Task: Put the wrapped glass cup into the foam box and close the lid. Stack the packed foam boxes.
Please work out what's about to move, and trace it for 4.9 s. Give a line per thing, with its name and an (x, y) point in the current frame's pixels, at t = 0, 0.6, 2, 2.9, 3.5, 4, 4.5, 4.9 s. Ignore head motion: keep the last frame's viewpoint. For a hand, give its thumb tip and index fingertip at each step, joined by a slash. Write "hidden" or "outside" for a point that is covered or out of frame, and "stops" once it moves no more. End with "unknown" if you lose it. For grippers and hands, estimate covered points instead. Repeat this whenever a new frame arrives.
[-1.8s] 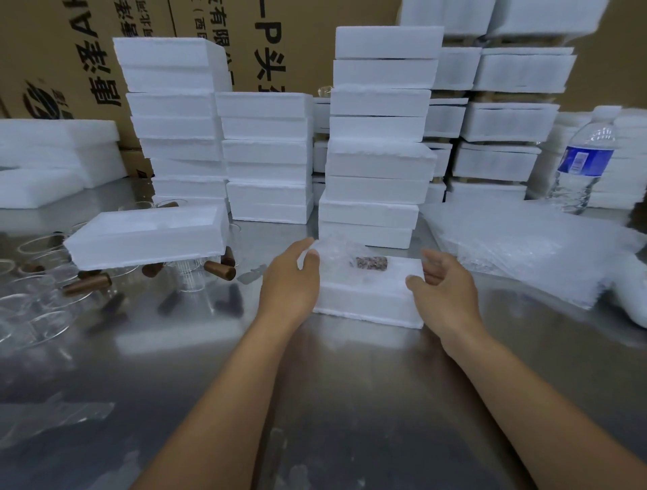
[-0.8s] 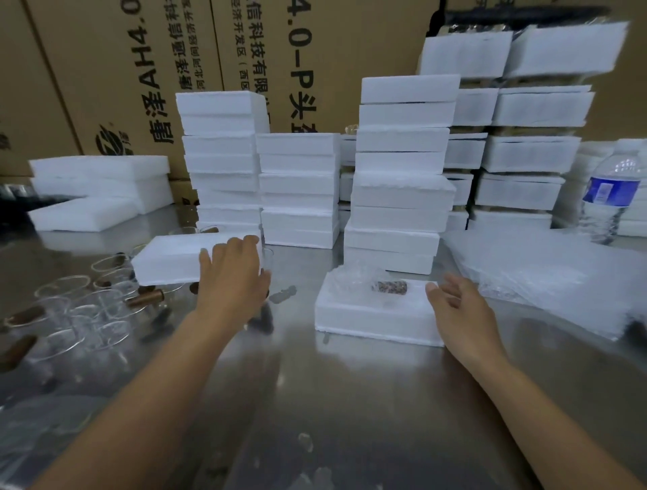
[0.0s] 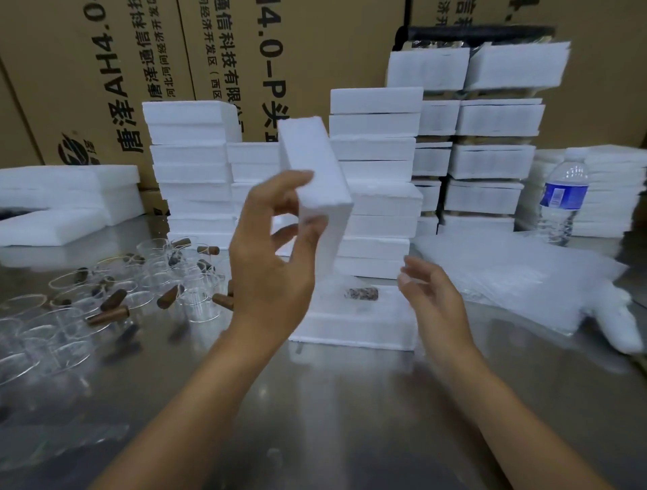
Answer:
white foam box base: (356, 320) (356, 320) (356, 320) (354, 325) (381, 270) (360, 173) (367, 178) (378, 178)
white foam box lid: (315, 192) (349, 262) (352, 287) (353, 280) (381, 216) (360, 142) (366, 147) (380, 149)
left hand: (318, 213)/(310, 179) (286, 257)/(294, 256) (302, 279)/(300, 268) (294, 276)/(306, 288) (259, 261)/(298, 258) (339, 303)/(350, 296) (336, 302)/(351, 292) (342, 313)/(350, 299)
right hand: (396, 273)/(398, 258) (411, 263)/(414, 251) (399, 280)/(411, 271) (394, 276)/(402, 282) (440, 229)/(432, 225) (397, 124)/(406, 139) (406, 132)/(421, 152) (290, 130)/(295, 96)

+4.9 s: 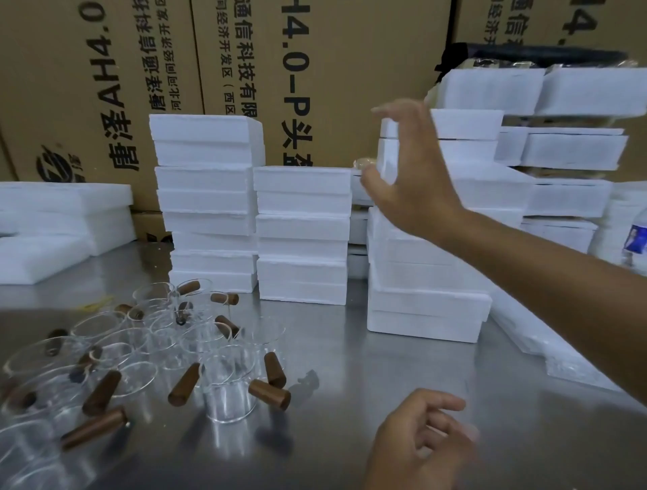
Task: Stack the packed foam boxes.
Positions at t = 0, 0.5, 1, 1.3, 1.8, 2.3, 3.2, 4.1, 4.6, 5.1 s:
white foam box base: (303, 203) (303, 203) hidden hidden hidden hidden (473, 420) (487, 418) stops
white foam box lid: (302, 180) (302, 180) hidden hidden hidden hidden (470, 361) (342, 258) (139, 346) (181, 323)
glass cup with wooden handle: (229, 386) (229, 386) (229, 386) (229, 386) (229, 386) (229, 386) (229, 386) (229, 386) (229, 386) (258, 384)

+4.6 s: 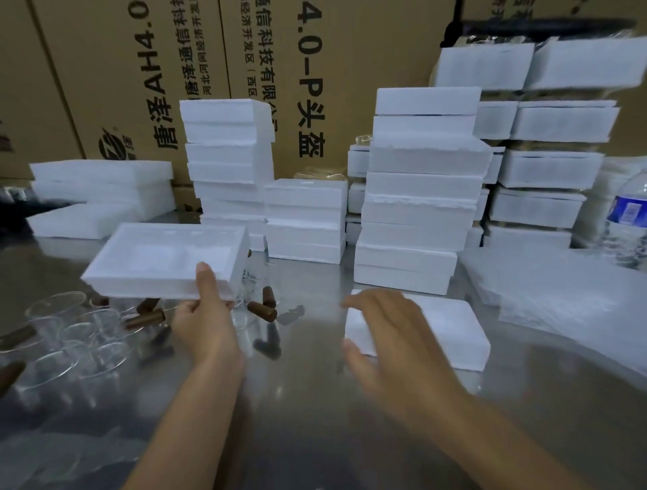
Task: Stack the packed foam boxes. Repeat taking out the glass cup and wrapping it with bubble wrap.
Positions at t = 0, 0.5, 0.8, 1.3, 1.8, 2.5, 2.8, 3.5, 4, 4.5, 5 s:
white foam box lid: (170, 260) (204, 251) (195, 246) (224, 258) (224, 262) stops
glass cup with wooden handle: (241, 306) (257, 308) (268, 306) (382, 294) (380, 294) (333, 294) (327, 297) (330, 298) (302, 267) (329, 287) (373, 313)
clear bubble wrap bag: (571, 298) (571, 298) (571, 298) (571, 298) (571, 298) (571, 298) (571, 298) (593, 301) (399, 281) (389, 347) (389, 347)
left hand: (201, 263)/(219, 289) (217, 261)/(235, 288) (219, 256)/(212, 275) (241, 262)/(250, 281) (248, 259)/(244, 271) (345, 289)/(352, 288) (342, 291)/(345, 289) (334, 295)/(352, 289) (303, 264)/(327, 259) (342, 292)/(346, 266) (407, 339)/(375, 275)
right hand: (342, 338)/(334, 300) (261, 301)/(272, 298) (288, 282)/(291, 285) (433, 288)/(426, 292) (437, 291)/(427, 294) (492, 293)/(492, 281) (559, 331)/(578, 290) (575, 309)/(576, 316) (395, 335)/(395, 336) (396, 322)/(420, 268) (416, 314)/(401, 306)

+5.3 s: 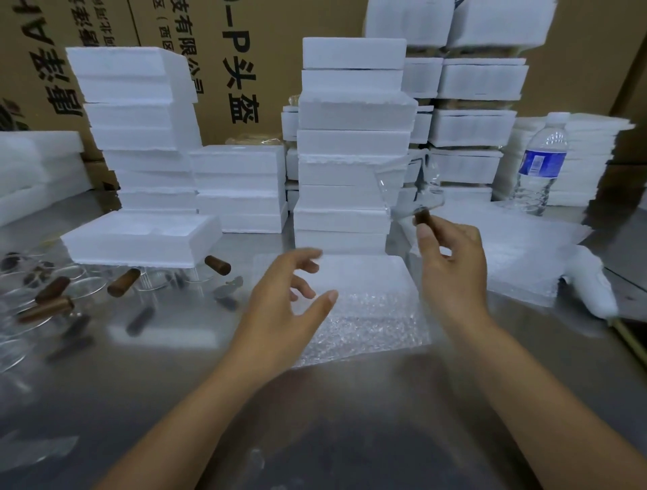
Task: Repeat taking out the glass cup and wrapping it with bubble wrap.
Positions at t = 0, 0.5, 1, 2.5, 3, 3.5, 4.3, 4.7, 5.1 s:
glass cup with wooden handle: (407, 185) (408, 202) (401, 200) hidden hidden (334, 246) (292, 238) (320, 252) (367, 276)
clear bubble wrap bag: (346, 311) (338, 307) (327, 270) (363, 240) (363, 254) (358, 266) (338, 222) (363, 230) (396, 228)
left hand: (340, 291)/(326, 255) (371, 281)/(362, 270) (312, 257)/(320, 261) (373, 258)/(367, 234) (319, 231)/(306, 214) (332, 238)/(335, 246) (274, 228)/(316, 218) (311, 238)/(335, 222) (378, 286)/(355, 246)
right hand: (421, 222)/(417, 208) (426, 235)/(421, 224) (420, 231)/(416, 218) unknown

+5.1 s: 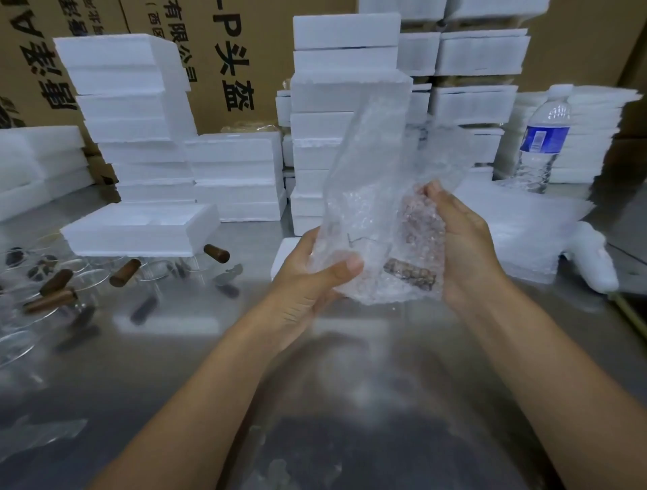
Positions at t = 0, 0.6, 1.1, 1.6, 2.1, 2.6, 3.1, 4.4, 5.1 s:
glass cup with wooden handle: (362, 258) (315, 228) (335, 249) (334, 252) (335, 256) (333, 253) (328, 251) (313, 247) (323, 259)
clear bubble wrap bag: (389, 207) (340, 176) (352, 209) (345, 225) (346, 244) (337, 244) (338, 244) (317, 243) (327, 256)
left hand: (371, 266)/(350, 228) (338, 234)/(314, 204) (359, 263)/(348, 220) (362, 269)/(334, 220) (369, 272)/(352, 233) (369, 270)/(333, 222) (355, 264)/(330, 250) (312, 247)/(279, 221) (316, 268)/(294, 243)
right hand: (421, 182)/(407, 193) (372, 217)/(365, 222) (378, 213)/(381, 211) (358, 231)/(336, 238) (388, 216)/(381, 222) (366, 225)/(347, 254) (388, 210)/(367, 208) (353, 239)/(353, 237) (363, 252)/(364, 252)

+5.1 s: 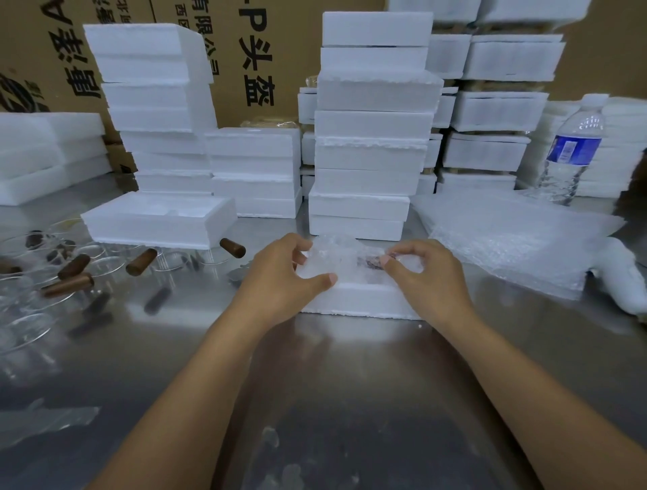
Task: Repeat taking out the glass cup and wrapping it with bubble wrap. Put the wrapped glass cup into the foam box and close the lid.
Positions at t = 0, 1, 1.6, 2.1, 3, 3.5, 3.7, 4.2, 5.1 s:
white foam box lid: (160, 219) (145, 215) (274, 137) (414, 195) (370, 238) (375, 245) (371, 249) (368, 248) (370, 254)
left hand: (334, 269)/(313, 242) (228, 219)/(212, 181) (273, 163)/(261, 159) (313, 197)/(333, 179) (305, 223)/(296, 201) (316, 228)/(306, 201) (313, 230)/(305, 204) (309, 238)/(306, 212) (308, 240)/(310, 225)
right hand: (382, 256)/(383, 255) (401, 233)/(394, 230) (417, 229)/(407, 225) (468, 207)/(462, 203) (443, 220)/(435, 243) (446, 222)/(431, 252) (428, 231)/(433, 251) (416, 237)/(425, 239) (413, 239)/(427, 258)

